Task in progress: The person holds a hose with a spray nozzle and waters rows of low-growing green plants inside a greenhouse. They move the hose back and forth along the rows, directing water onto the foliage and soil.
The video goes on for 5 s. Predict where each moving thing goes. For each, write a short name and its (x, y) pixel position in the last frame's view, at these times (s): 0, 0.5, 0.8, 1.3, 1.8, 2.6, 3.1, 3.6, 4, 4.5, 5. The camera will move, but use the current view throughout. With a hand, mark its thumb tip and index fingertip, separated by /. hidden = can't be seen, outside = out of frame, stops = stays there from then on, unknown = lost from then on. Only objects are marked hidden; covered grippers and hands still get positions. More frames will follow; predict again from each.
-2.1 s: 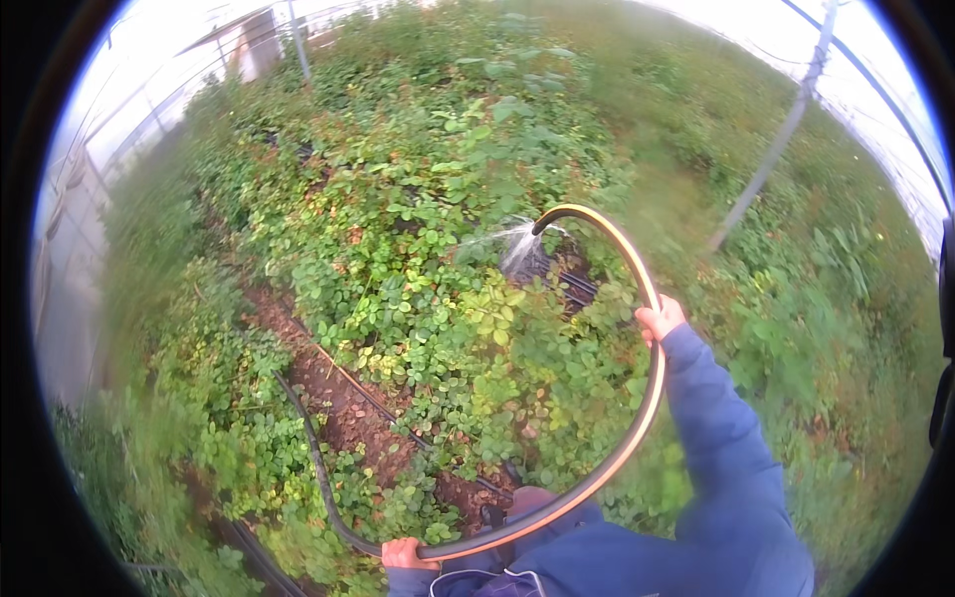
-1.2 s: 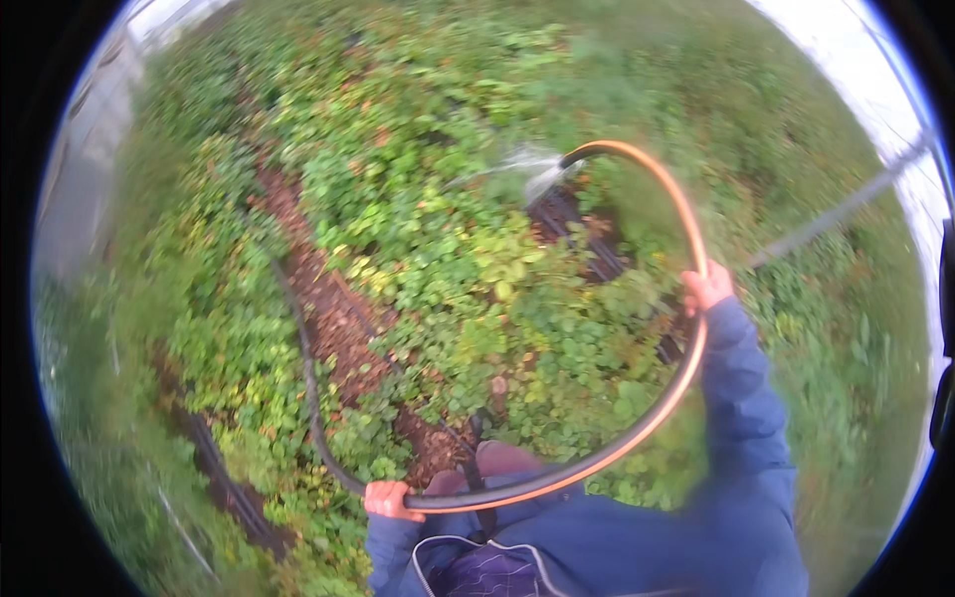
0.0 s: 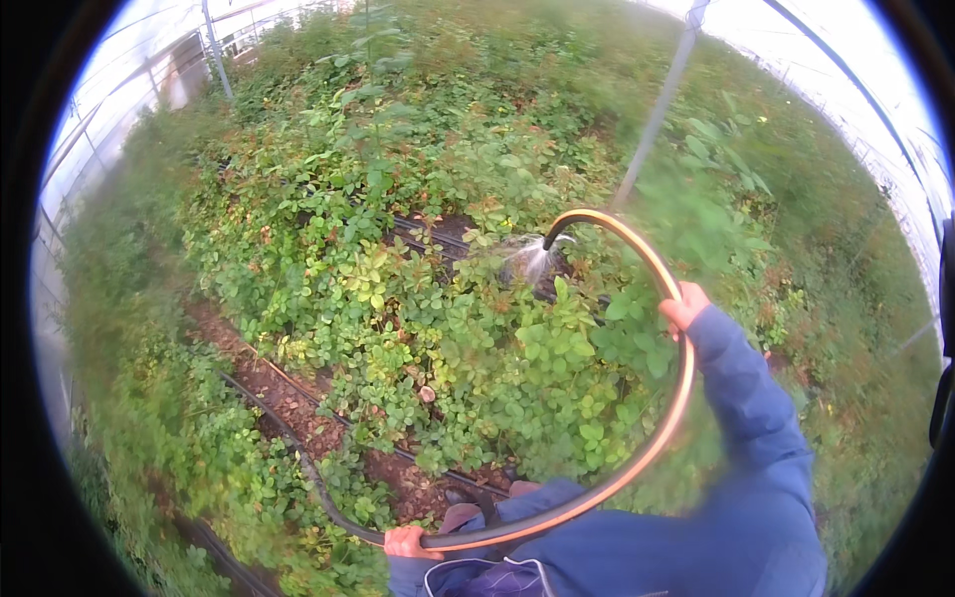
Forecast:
black hose with orange stripe: (657, 443) (645, 391) (653, 389) (706, 432) (715, 468) (725, 405) (739, 404) (761, 430) (748, 430) (680, 375) (651, 355)
left hand: (433, 542)/(424, 539) (481, 551)/(474, 548) (501, 548)/(488, 548) (506, 552)/(501, 553) (523, 586)/(518, 584) (586, 569)/(582, 570) (612, 558)/(605, 558) (623, 570)/(620, 573) (620, 580)/(616, 581) (605, 555)/(585, 553) (602, 541)/(584, 540)
right hand: (663, 304)/(666, 299) (618, 268)/(621, 262) (621, 260)/(622, 256) (700, 310)/(700, 306) (718, 339)/(717, 329) (699, 285)/(698, 280) (710, 278)/(711, 277) (747, 306)/(749, 305) (725, 304)/(726, 300) (623, 246)/(622, 241) (583, 221)/(581, 216)

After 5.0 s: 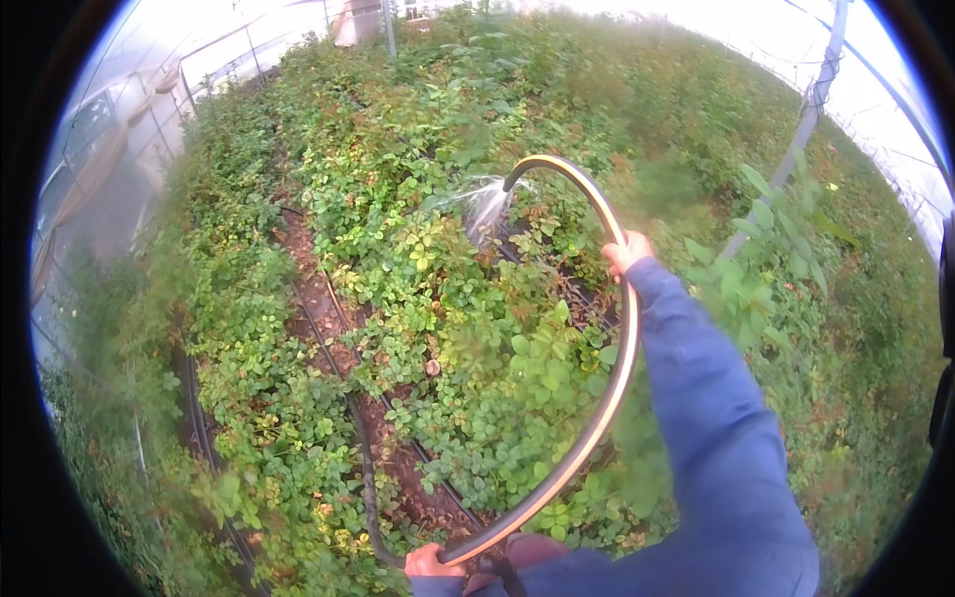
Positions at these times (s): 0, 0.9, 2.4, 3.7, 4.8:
black hose with orange stripe: (606, 409) (709, 548) outside (760, 590) outside
left hand: (452, 560)/(438, 545) outside outside outside outside
right hand: (606, 248)/(609, 244) (756, 365)/(760, 368) (820, 543)/(824, 537) (795, 498)/(796, 493) (807, 579)/(809, 574)

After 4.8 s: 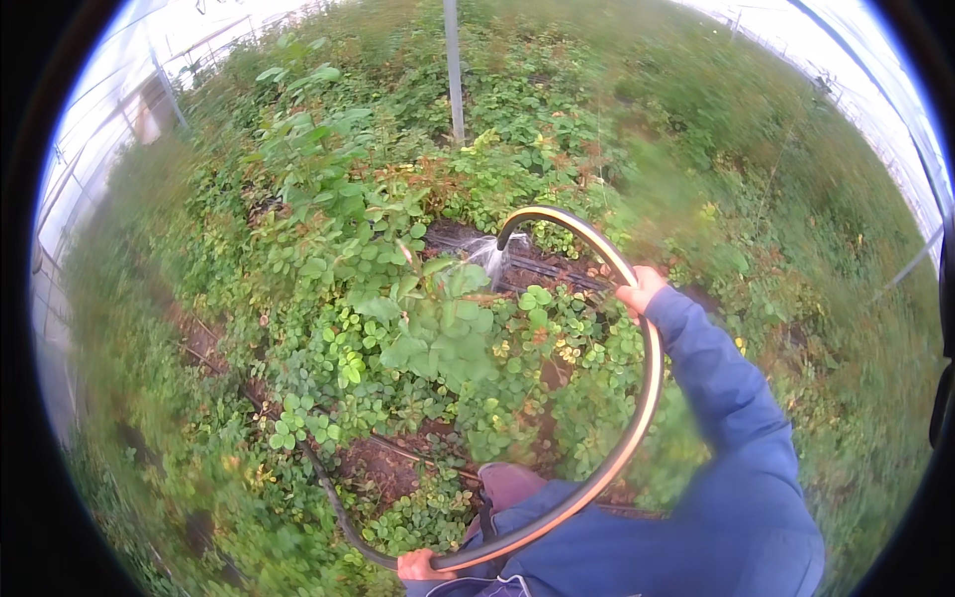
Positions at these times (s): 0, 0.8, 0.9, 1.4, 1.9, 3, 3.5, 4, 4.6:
black hose with orange stripe: (633, 433) (617, 370) (607, 359) (564, 335) (608, 332) (721, 453) (715, 464) (676, 410) (676, 371)
left hand: (444, 563)/(430, 550) (477, 550)/(459, 537) (484, 550)/(464, 538) (501, 546)/(477, 534) (504, 534)/(487, 523) (516, 569)/(509, 567) (532, 596)/(523, 594) (554, 585)/(537, 580) (582, 563)/(562, 556)
right hand: (619, 291)/(624, 287) (575, 244)/(578, 241) (559, 234)/(563, 231) (505, 204)/(505, 200) (549, 213)/(551, 211) (724, 329)/(728, 324) (710, 338)/(710, 327) (633, 282)/(632, 275) (620, 247)/(618, 241)

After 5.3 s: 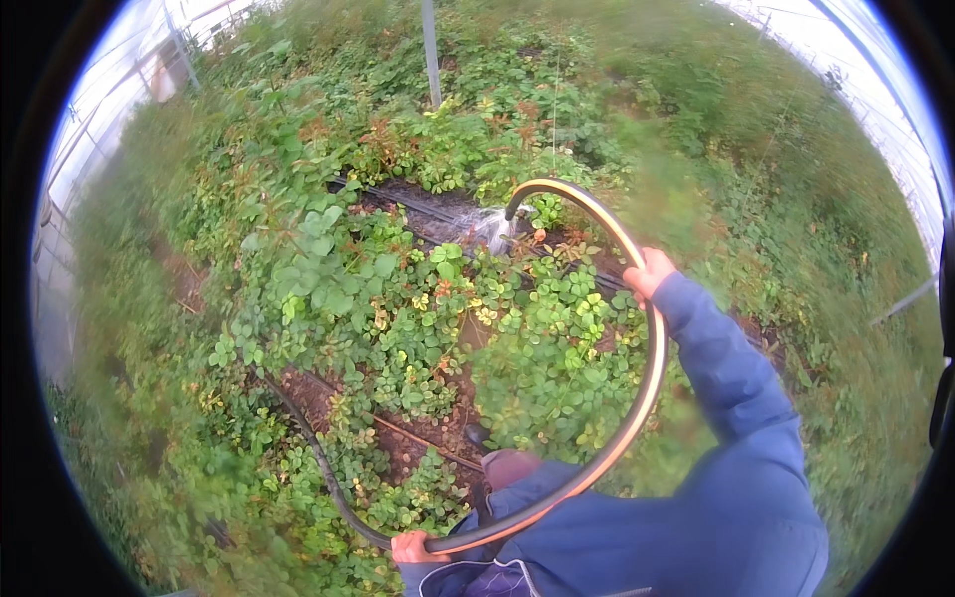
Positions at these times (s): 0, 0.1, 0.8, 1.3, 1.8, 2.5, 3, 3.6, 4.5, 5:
black hose with orange stripe: (633, 422) (643, 437) (705, 506) (713, 461) (645, 380) (667, 379) (739, 445) (766, 490) (796, 450) (799, 456)
left hand: (437, 543)/(430, 542) (442, 550)/(435, 548) (479, 578)/(469, 577) (503, 577)/(496, 575) (532, 563)/(514, 557) (541, 555)/(524, 547) (563, 578)/(559, 578) outside (640, 570)/(636, 571) (624, 554)/(617, 542)
right hand: (627, 272)/(631, 265) (645, 287)/(650, 279) (738, 375)/(742, 365) (720, 327)/(721, 314) (598, 237)/(599, 232) (624, 231)/(624, 224) (741, 309)/(742, 303) (786, 368)/(787, 359) (801, 351)/(798, 338) (804, 391)/(804, 377)

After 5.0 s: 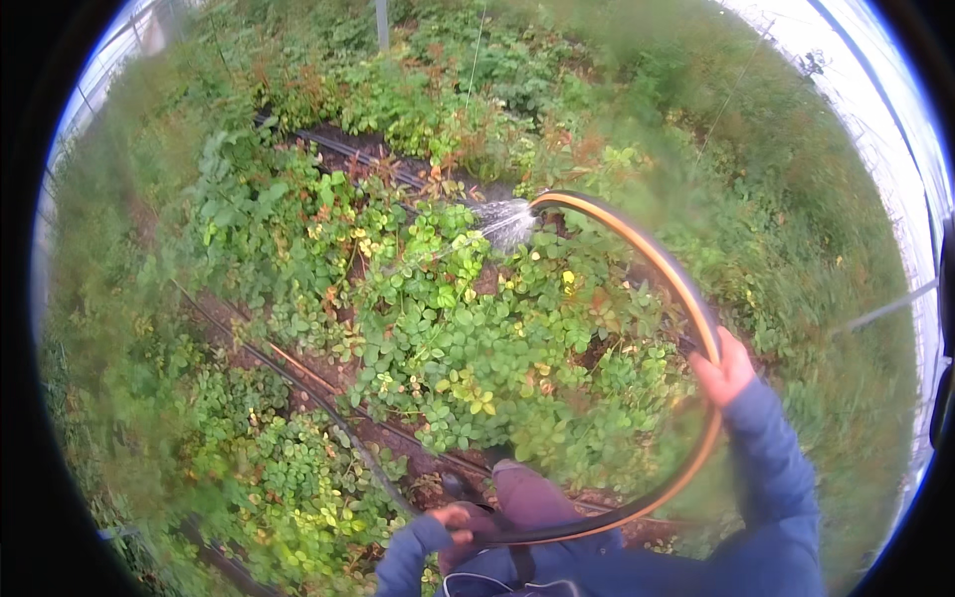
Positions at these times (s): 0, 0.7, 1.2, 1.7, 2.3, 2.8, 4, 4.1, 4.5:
black hose with orange stripe: (698, 455) (643, 238) (647, 230) (619, 236) (719, 446) (737, 533) (783, 501) (787, 501) (810, 482)
left hand: (467, 529)/(464, 513) (497, 294)/(473, 285) (502, 279)/(486, 279) (487, 411)/(488, 413) (498, 511)/(487, 509) (506, 562)/(495, 563) (638, 595)/(634, 595) (646, 596)/(642, 595) (686, 579)/(680, 578)
right hand: (698, 355)/(701, 335) (693, 342)/(699, 344) (693, 337)/(700, 342) (668, 333)/(669, 318) (715, 387)/(720, 374) (798, 443)/(797, 438) (816, 420)/(815, 413) (821, 420)/(820, 414) (833, 413)/(832, 405)

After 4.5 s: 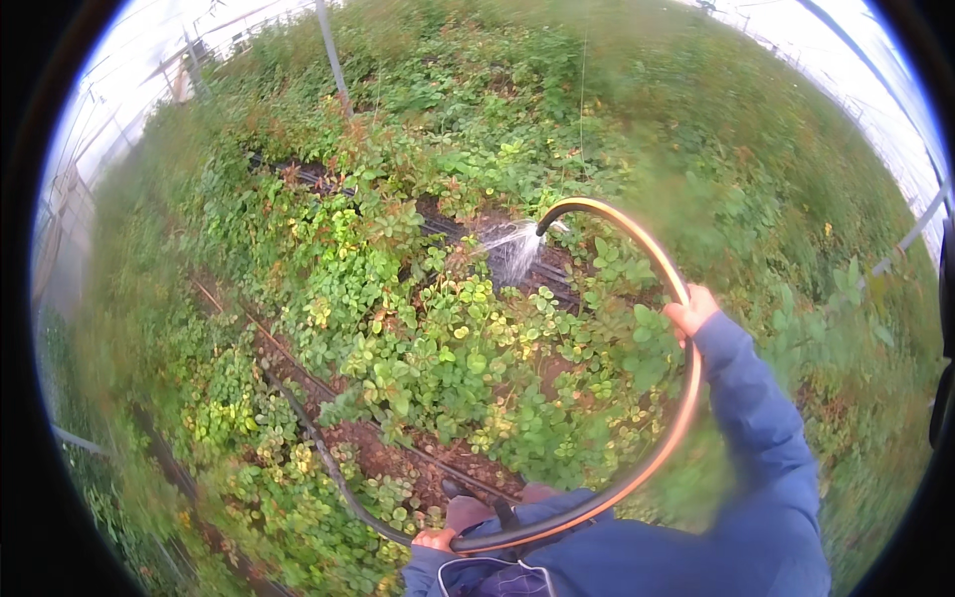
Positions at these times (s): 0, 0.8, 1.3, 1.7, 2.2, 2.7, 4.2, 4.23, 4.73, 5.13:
black hose with orange stripe: (667, 440) (652, 362) (578, 304) (517, 263) (472, 253) (493, 250) (710, 422) (711, 429) (745, 471) (730, 477)
left hand: (466, 548)/(453, 539) (519, 542)/(505, 536) (491, 515)/(480, 509) (466, 485)/(450, 475) (448, 466)/(433, 458) (458, 466)/(441, 455) (534, 542)/(527, 529) (534, 542)/(527, 529) (541, 572)/(525, 560) (540, 588)/(524, 580)
right hand: (669, 308)/(673, 301) (613, 245)/(619, 244) (535, 202)/(541, 204) (478, 172)/(484, 172) (444, 165)/(450, 165) (456, 167)/(463, 164) (705, 284)/(712, 284) (709, 289)/(716, 289) (755, 357)/(759, 354) (734, 356)/(737, 352)

